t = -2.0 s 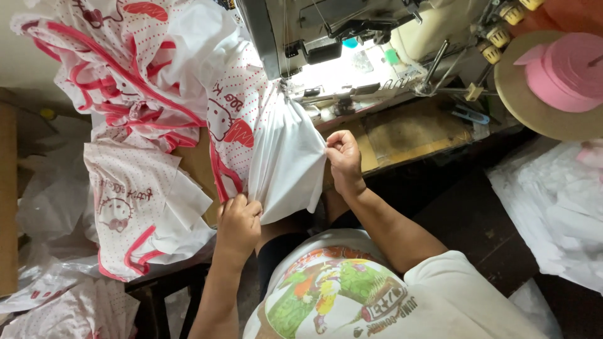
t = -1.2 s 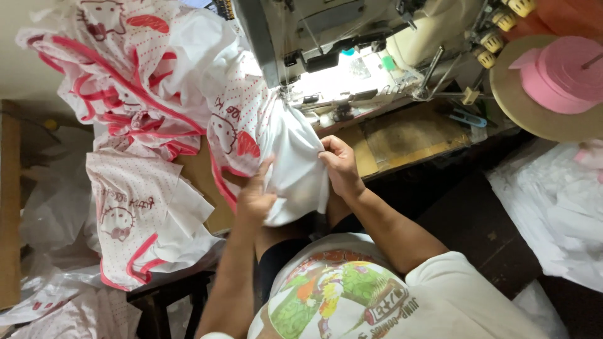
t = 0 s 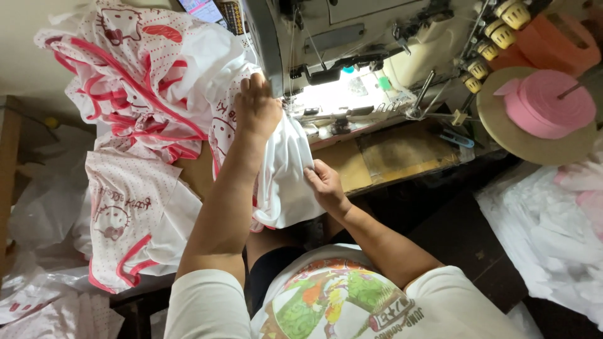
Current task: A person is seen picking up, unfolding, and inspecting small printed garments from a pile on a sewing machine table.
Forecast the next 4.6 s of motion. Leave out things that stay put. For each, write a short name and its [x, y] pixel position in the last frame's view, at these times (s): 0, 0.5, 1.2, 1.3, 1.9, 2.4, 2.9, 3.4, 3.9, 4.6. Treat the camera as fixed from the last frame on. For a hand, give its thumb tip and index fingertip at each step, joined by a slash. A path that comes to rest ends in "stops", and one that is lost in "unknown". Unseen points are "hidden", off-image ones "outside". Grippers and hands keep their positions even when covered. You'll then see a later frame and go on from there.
white Hello Kitty garment with pink trim: [269, 151] [271, 150] [264, 152] [265, 153] [258, 139] [245, 127] [246, 128] [193, 84] [184, 70] [184, 70]
white Hello Kitty garment with pink trim: [137, 217] [137, 217] [137, 217] [137, 217] [137, 217] [137, 217] [137, 217] [137, 217] [118, 211] [133, 209]
left hand: [272, 100]/[268, 89] [274, 101]/[263, 87] [271, 211]/[284, 192] [271, 214]/[284, 194] [257, 180]/[269, 160] [296, 148]/[298, 132] [220, 129]/[222, 116] [133, 125]/[133, 125] [172, 190]/[172, 189] [173, 194]/[168, 189]
right hand: [308, 168]/[308, 175] [307, 168]/[307, 175] [319, 162]/[311, 161] [315, 167]/[309, 170] [307, 155]/[306, 162] [301, 142]/[300, 150] [308, 171]/[304, 172] [307, 172]/[303, 172] [182, 189]/[169, 178] [182, 180]/[164, 170]

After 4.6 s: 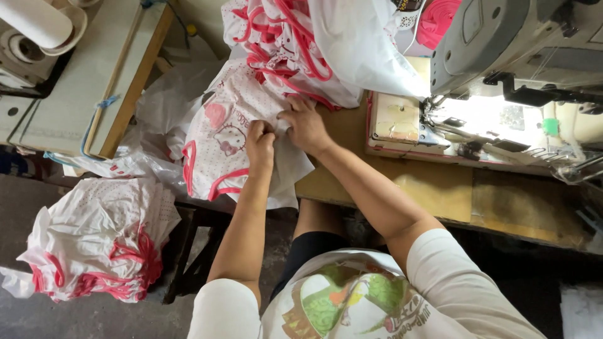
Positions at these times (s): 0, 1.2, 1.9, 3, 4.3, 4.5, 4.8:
white Hello Kitty garment with pink trim: [247, 139] [389, 195] [396, 187] [415, 181] [396, 174] [404, 169] [398, 182]
left hand: [273, 141]/[271, 134] [420, 136]/[433, 109] [411, 123]/[420, 130] [402, 146]/[407, 129] [343, 170]/[357, 158] [361, 178]/[374, 144] [349, 196]/[363, 167]
right hand: [288, 131]/[279, 116] [428, 130]/[422, 139] [428, 150]/[422, 148] [419, 159]/[422, 153] [413, 166]/[411, 175] [420, 154]/[418, 159] [421, 176]/[434, 168]

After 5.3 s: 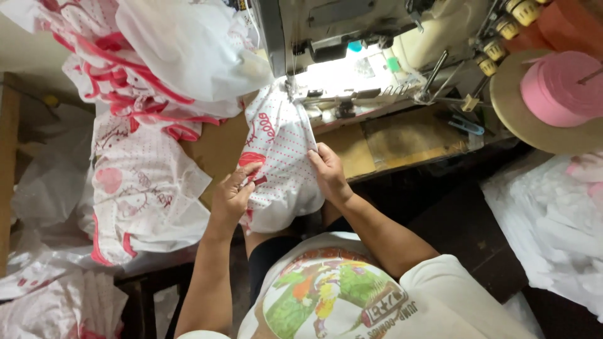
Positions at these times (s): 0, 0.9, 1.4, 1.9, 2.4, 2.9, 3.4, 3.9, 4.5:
white Hello Kitty garment with pink trim: [281, 160] [272, 143] [273, 135] [273, 134] [273, 132] [270, 129] [262, 117] [245, 97] [238, 87]
white Hello Kitty garment with pink trim: [146, 196] [146, 196] [146, 196] [146, 196] [146, 196] [146, 196] [146, 196] [146, 196] [128, 196]
left hand: [254, 187]/[261, 167] [267, 186]/[276, 175] [253, 166]/[265, 148] [248, 166]/[261, 144] [247, 164]/[259, 143] [244, 161]/[256, 144] [229, 122]/[238, 105] [301, 135]/[302, 119] [204, 189]/[198, 181]
right hand: [310, 152]/[308, 156] [307, 128]/[307, 136] [307, 129]/[312, 139] [310, 134]/[311, 143] [313, 136]/[312, 143] [312, 139]/[312, 146] [305, 132]/[307, 140] [303, 126]/[304, 138] [278, 160]/[275, 158]

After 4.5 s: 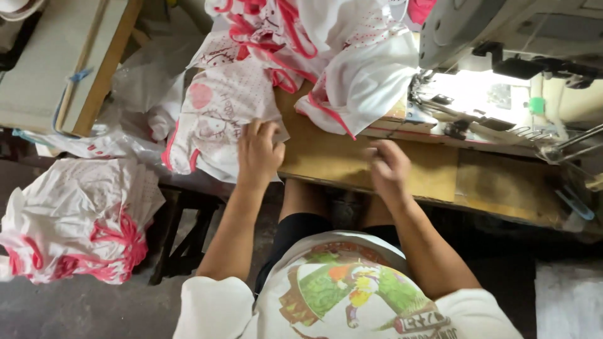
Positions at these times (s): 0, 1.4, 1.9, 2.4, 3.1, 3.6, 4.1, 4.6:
white Hello Kitty garment with pink trim: [224, 121] [373, 167] [384, 168] [368, 157] [388, 148] [370, 145] [369, 131] [382, 111]
left hand: [281, 143]/[280, 134] [407, 110]/[414, 89] [410, 98]/[418, 100] [410, 130]/[416, 117] [360, 156]/[362, 147] [323, 156]/[334, 143] [322, 98]/[331, 86] [399, 127]/[410, 110]
right hand: [366, 149]/[363, 146] [414, 124]/[426, 113] [416, 130]/[407, 128] [400, 147]/[392, 153] [411, 136]/[406, 141] [400, 151]/[397, 156] [404, 141]/[400, 148] [407, 127]/[404, 137]

